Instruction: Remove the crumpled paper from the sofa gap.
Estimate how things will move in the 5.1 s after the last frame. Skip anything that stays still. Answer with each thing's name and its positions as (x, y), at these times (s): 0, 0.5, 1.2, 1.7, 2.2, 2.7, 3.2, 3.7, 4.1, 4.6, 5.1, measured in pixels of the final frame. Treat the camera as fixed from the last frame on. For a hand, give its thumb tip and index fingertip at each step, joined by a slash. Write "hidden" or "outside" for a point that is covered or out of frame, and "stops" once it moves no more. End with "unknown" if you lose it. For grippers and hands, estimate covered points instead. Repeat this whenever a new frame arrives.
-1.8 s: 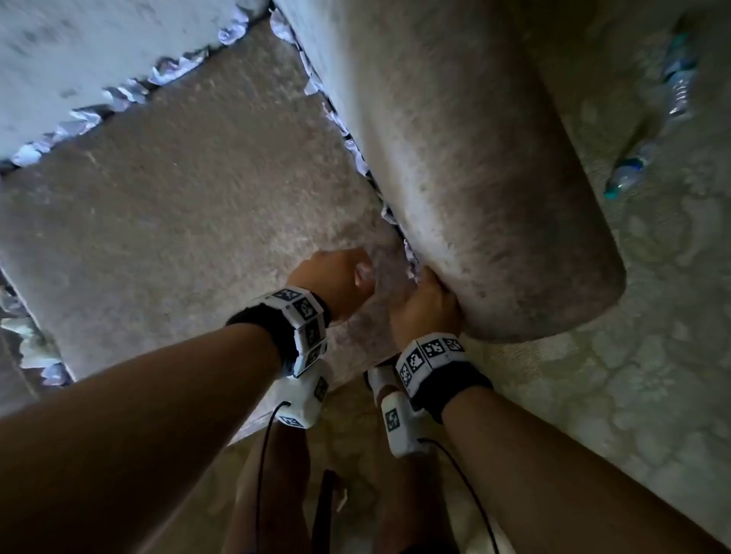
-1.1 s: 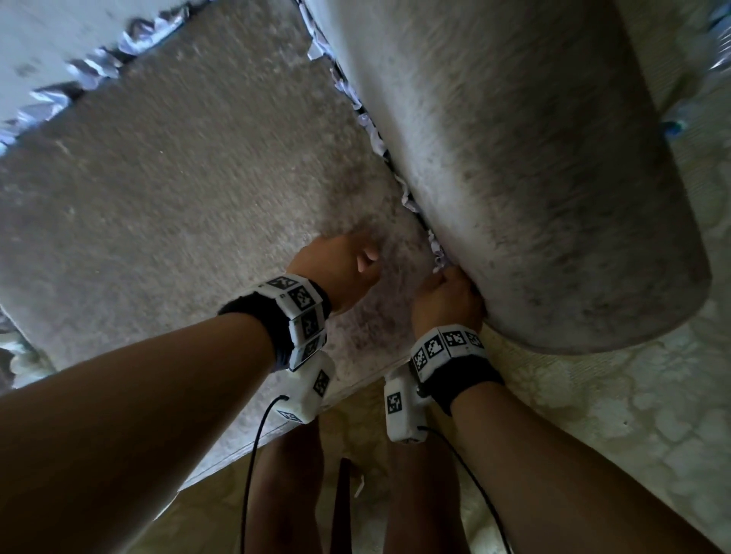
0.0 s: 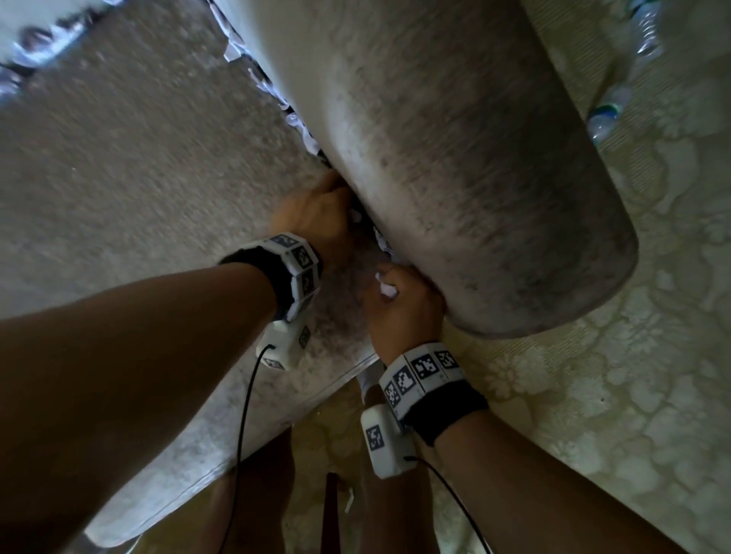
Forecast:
crumpled white paper bunch: (387, 287) (388, 286) (357, 298) (378, 265) (379, 283) (374, 275) (370, 266) (366, 257) (336, 225) (250, 122) (253, 85)
crumpled white paper bunch: (355, 216) (318, 230) (267, 270) (291, 264) (300, 203) (309, 144) (307, 148) (316, 155) (271, 172) (172, 186) (153, 138)
left hand: (357, 211)/(358, 196) (324, 236)/(312, 227) (274, 262)/(269, 283) (298, 255)/(294, 278) (332, 193)/(323, 165) (317, 155)/(304, 139) (313, 140)/(307, 140) (318, 148)/(318, 123) (269, 169)/(267, 196) (148, 186)/(150, 204) (134, 143)/(113, 143)
right hand: (380, 279)/(375, 297) (384, 281)/(384, 291) (372, 242)/(377, 247) (367, 260)/(377, 272) (369, 281)/(374, 280) (367, 275)/(370, 261) (360, 264)/(365, 266) (353, 255)/(357, 256) (332, 226)/(330, 217) (234, 119)/(240, 96) (249, 86)/(247, 75)

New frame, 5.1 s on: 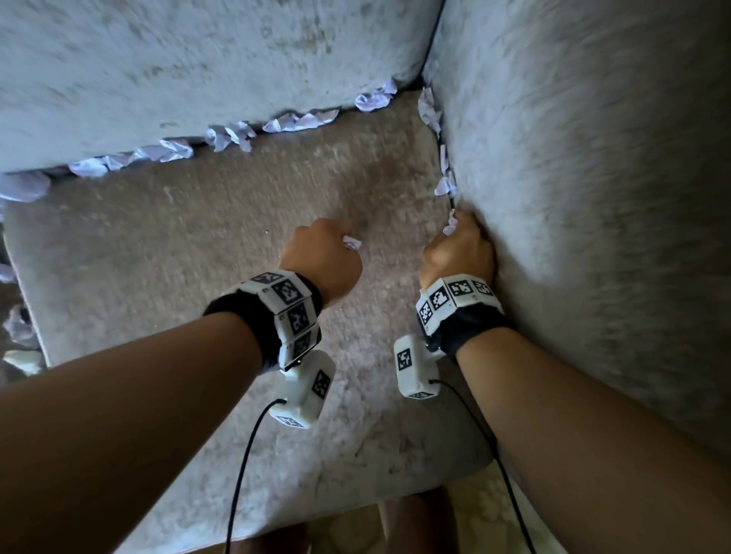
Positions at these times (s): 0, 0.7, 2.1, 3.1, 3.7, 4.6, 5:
crumpled white paper bunch: (450, 225) (439, 244) (436, 159) (416, 173) (417, 172) (422, 172) (341, 155)
crumpled white paper bunch: (352, 242) (446, 186) (343, 204) (343, 161) (387, 135) (347, 201) (241, 232)
left hand: (338, 244)/(335, 255) (467, 191)/(456, 175) (330, 209)/(348, 205) (351, 160)/(354, 166) (403, 130)/(389, 88) (355, 206)/(352, 211) (256, 242)/(251, 243)
right hand: (450, 230)/(447, 212) (428, 237)/(433, 240) (424, 148)/(433, 155) (405, 169)/(406, 188) (414, 172)/(421, 164) (413, 176)/(413, 169) (326, 158)/(325, 133)

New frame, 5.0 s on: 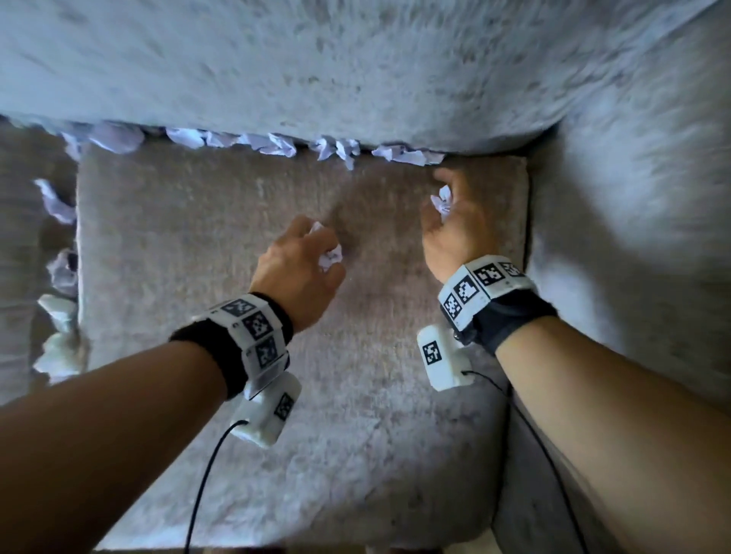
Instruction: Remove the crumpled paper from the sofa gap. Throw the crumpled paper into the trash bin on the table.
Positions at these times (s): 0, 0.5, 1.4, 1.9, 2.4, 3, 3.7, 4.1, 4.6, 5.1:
crumpled white paper bunch: (442, 202) (426, 165) (408, 233) (398, 244) (396, 246) (378, 246) outside hidden hidden hidden
crumpled white paper bunch: (328, 250) (310, 259) (307, 239) (332, 165) (340, 186) (318, 225) outside hidden hidden hidden
left hand: (339, 263)/(335, 264) (293, 273)/(307, 236) (320, 241)/(313, 238) (367, 161)/(355, 145) (367, 179)/(360, 171) (318, 245)/(316, 242) unknown
right hand: (429, 201)/(433, 176) (397, 170)/(407, 166) (405, 213)/(424, 238) (407, 222)/(435, 239) (404, 223)/(435, 234) (386, 240)/(402, 249) unknown

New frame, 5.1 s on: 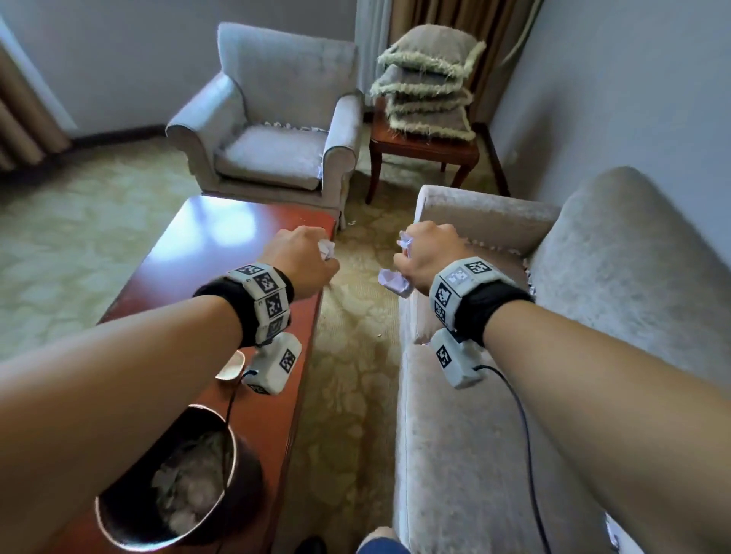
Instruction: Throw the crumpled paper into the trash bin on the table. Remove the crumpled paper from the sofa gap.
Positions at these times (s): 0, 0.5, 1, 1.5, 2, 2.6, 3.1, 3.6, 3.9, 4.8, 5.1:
crumpled white paper bunch: (397, 270) (194, 260) (107, 423) (148, 454) (194, 464) (194, 464) (194, 464) (194, 464) hidden hidden hidden
crumpled white paper bunch: (327, 248) (111, 265) (3, 468) (78, 497) (93, 482) (176, 490) (176, 490) (176, 490) hidden hidden hidden
left hand: (333, 256)/(332, 251) (125, 262)/(124, 268) (23, 444)/(13, 451) (74, 485)/(66, 487) (77, 475)/(76, 473) (128, 443)/(114, 430) (129, 381)/(123, 368) (277, 291)/(276, 276) (438, 287)/(441, 277) outside outside
right hand: (403, 253)/(414, 256) (173, 236)/(184, 233) (68, 416)/(82, 395) (121, 463)/(117, 450) (126, 443)/(116, 440) (152, 411)/(150, 405) (152, 361)/(149, 349) (305, 285)/(306, 276) (466, 296)/(467, 291) outside outside

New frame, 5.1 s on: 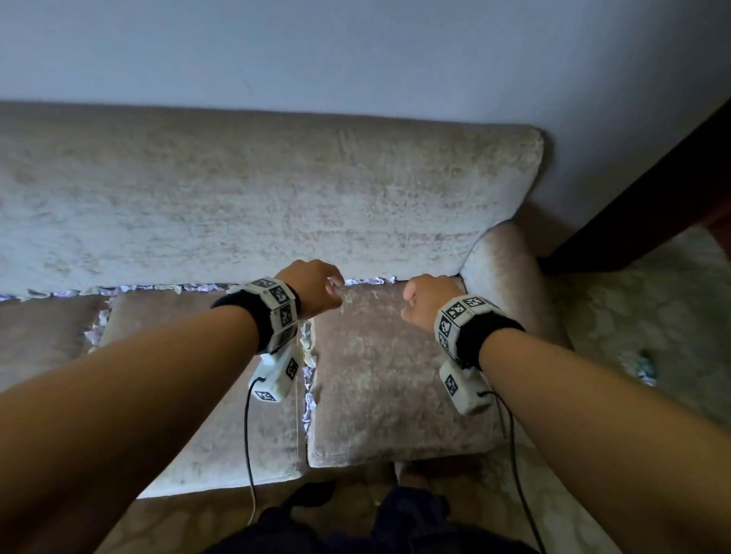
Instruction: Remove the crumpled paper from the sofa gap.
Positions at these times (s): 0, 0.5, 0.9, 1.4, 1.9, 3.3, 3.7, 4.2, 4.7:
crumpled white paper bunch: (391, 280) (391, 280) (391, 280) (392, 279) (403, 287) (345, 281) (357, 283) (366, 292) (353, 290)
crumpled white paper bunch: (373, 281) (373, 281) (373, 281) (373, 281) (381, 282) (322, 306) (327, 297) (333, 287) (319, 305)
left hand: (340, 294)/(346, 284) (376, 271)/(377, 267) (375, 289)/(373, 283) (372, 290)/(368, 275) (386, 283)/(382, 281) (319, 309)/(326, 307) (333, 283)/(323, 277) (336, 288)/(333, 294) (322, 299)/(318, 307)
right hand: (402, 310)/(405, 297) (413, 272)/(410, 273) (398, 286)/(398, 283) (393, 276)/(395, 284) (401, 285)/(407, 294) (339, 281)/(344, 285) (356, 279)/(357, 287) (367, 287)/(370, 294) (352, 289)/(350, 293)

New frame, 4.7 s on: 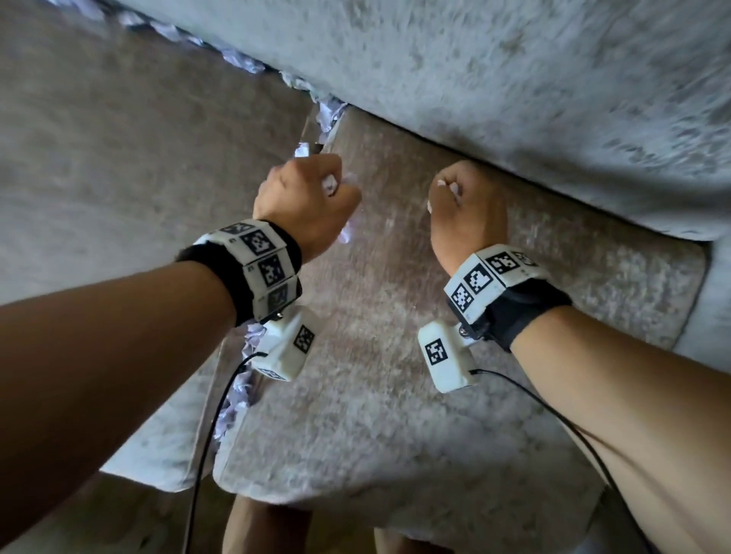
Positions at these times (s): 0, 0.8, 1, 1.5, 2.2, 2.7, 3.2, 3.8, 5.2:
crumpled white paper bunch: (447, 191) (290, 374) (274, 393) (234, 425) (237, 422) (199, 424) (190, 415) (285, 392) (236, 361)
crumpled white paper bunch: (335, 192) (144, 428) (157, 447) (206, 450) (201, 454) (119, 483) (95, 452) (226, 370) (165, 429)
left hand: (348, 183)/(328, 201) (173, 411)/(195, 400) (190, 422)/(196, 433) (221, 440)/(215, 434) (213, 445)/(215, 428) (149, 451)/(142, 477) (121, 416)/(114, 423) (254, 354)/(248, 354) (179, 403)/(186, 407)
right hand: (444, 188)/(433, 196) (265, 367)/(285, 379) (252, 387)/(267, 391) (214, 423)/(234, 428) (219, 422)/(228, 424) (161, 443)/(193, 402) (197, 411)/(209, 415) (294, 387)/(310, 404) (231, 363)/(251, 339)

